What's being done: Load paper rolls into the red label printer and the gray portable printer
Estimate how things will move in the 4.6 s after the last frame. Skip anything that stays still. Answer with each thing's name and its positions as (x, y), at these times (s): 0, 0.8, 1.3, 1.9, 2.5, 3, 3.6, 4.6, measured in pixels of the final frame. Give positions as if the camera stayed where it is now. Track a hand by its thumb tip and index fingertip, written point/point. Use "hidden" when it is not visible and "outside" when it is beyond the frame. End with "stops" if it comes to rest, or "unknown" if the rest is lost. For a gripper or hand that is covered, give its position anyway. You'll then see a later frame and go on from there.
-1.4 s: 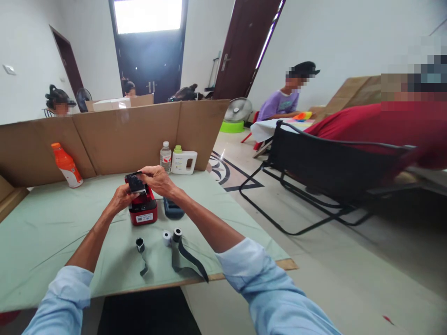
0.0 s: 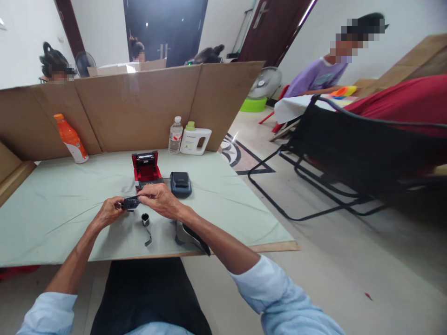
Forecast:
paper roll with long dark tail: (130, 203) (141, 203) (191, 210) (185, 204) (173, 207) (166, 209) (169, 208) (170, 212)
paper roll with long dark tail: (183, 210) (183, 210) (189, 207) (194, 205) (182, 206) (180, 207) (224, 205) (181, 212)
left hand: (127, 209)/(128, 206) (135, 201)/(144, 199) (194, 208)/(207, 207) (188, 210)/(196, 200) (171, 209)/(177, 210) (164, 211)/(172, 208) (167, 211)/(175, 204) (161, 205)/(170, 204)
right hand: (140, 197)/(136, 202) (157, 248)/(150, 251) (226, 213)/(221, 207) (198, 211)/(191, 209) (187, 214)/(180, 209) (184, 213)/(179, 208) (229, 214)/(219, 207) (185, 218)/(177, 212)

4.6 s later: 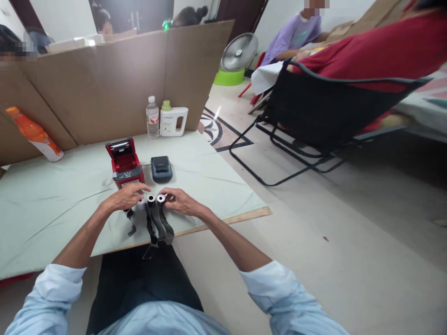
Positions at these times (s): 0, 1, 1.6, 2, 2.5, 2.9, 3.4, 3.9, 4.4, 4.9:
white paper roll with dark tail: hidden (137, 196) (135, 181) (117, 165) (122, 164) (124, 165) (124, 166) (122, 170) (124, 172) hidden
left hand: (140, 196)/(150, 193) (127, 198)/(138, 194) (124, 186)/(135, 180) (112, 169)/(116, 163) (116, 168)/(121, 163) (117, 169)/(124, 165) (118, 170)/(124, 167) (115, 168)/(115, 164) (111, 161)/(108, 148) (118, 188)/(115, 166)
right hand: (166, 206)/(158, 201) (168, 200)/(158, 191) (138, 190)/(139, 196) (123, 174)/(124, 171) (126, 178)/(125, 171) (130, 179)/(127, 174) (131, 179)/(127, 175) (130, 189)/(126, 185) (133, 192)/(128, 191) (134, 191)/(130, 194)

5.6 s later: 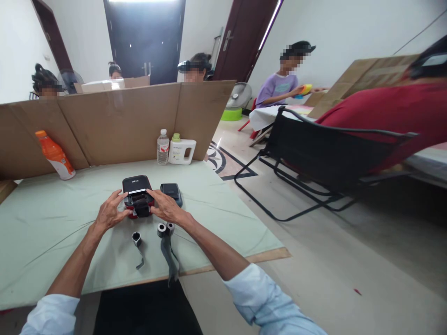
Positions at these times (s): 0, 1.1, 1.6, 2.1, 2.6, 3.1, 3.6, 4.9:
red label printer: (138, 195) (93, 205) (84, 212) stops
left hand: (130, 210)/(128, 193) (88, 222)/(84, 201) (80, 228)/(73, 209) (74, 229)/(66, 209) (82, 233)/(83, 215) (116, 238)/(122, 226) (120, 239)/(127, 229) (119, 241)/(127, 234)

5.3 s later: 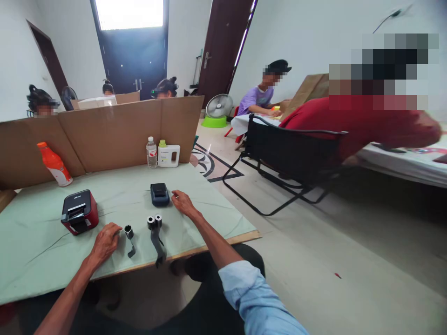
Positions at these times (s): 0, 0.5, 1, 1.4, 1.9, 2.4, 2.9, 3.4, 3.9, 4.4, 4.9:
gray portable printer: (159, 195) (159, 195) (159, 195) (161, 194) (163, 195) (162, 194) (133, 199) (131, 203) stops
small black paper roll: (129, 232) (129, 232) (129, 232) (129, 232) (129, 232) (129, 232) (129, 232) (119, 238) (133, 237) stops
left hand: (115, 236)/(123, 232) (125, 217)/(131, 214) (137, 194)/(138, 192) (143, 204)/(145, 200) (142, 205)/(144, 199) (157, 205)/(159, 197) (129, 211)/(129, 202) (119, 237)/(121, 230) (125, 214)/(126, 207) (127, 212)/(123, 195) (128, 213)/(123, 194)
right hand: (174, 198)/(170, 194) (173, 192)/(170, 189) (173, 191)/(170, 190) (170, 192)/(167, 193) (171, 194)/(168, 193) (169, 194)/(167, 196) (139, 199)/(140, 202) (147, 205)/(146, 204) (138, 211)/(135, 198) (139, 212)/(136, 203) (139, 213)/(136, 202)

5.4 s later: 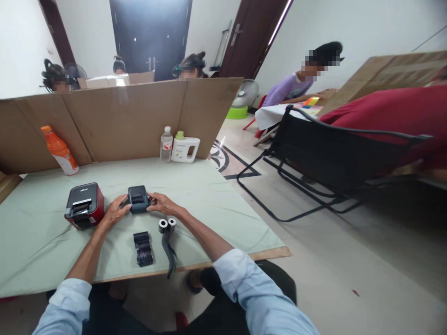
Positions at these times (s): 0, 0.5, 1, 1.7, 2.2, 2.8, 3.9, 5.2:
white paper roll with short gray tail: hidden hidden hidden hidden hidden hidden (138, 194) (170, 200)
left hand: (130, 205)/(130, 196) (128, 198)/(130, 198) (130, 195)/(127, 197) (130, 196)/(127, 195) (131, 196)/(128, 196) (130, 195)/(128, 192) (132, 182)/(131, 185) (164, 205)/(167, 206)
right hand: (146, 210)/(144, 200) (145, 211)/(143, 199) (145, 211)/(144, 198) (144, 209)/(145, 200) (145, 210)/(146, 203) (144, 209)/(145, 201) (144, 200)/(141, 188) (177, 198)/(175, 203)

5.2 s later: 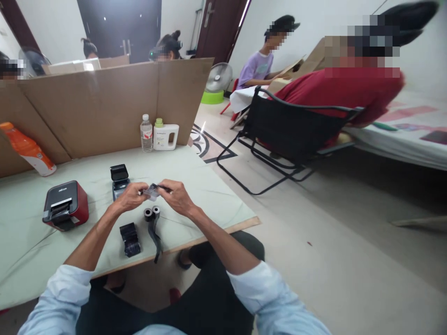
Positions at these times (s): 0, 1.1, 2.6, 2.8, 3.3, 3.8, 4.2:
small black paper roll: (128, 231) (130, 233) (121, 190) (121, 188) (122, 188) (120, 188) hidden
white paper roll with short gray tail: (152, 191) (168, 212) hidden hidden hidden hidden hidden
left hand: (147, 196)/(150, 197) (129, 232)/(130, 225) (118, 192)/(120, 186) (118, 188)/(122, 183) (119, 189)/(124, 186) (116, 180)/(109, 168) (115, 183)/(114, 174)
right hand: (158, 188)/(157, 194) (175, 236)/(175, 238) (125, 203)/(121, 196) (127, 203)/(122, 199) (129, 198)/(123, 193) (126, 197)/(126, 199) (123, 198)/(125, 200)

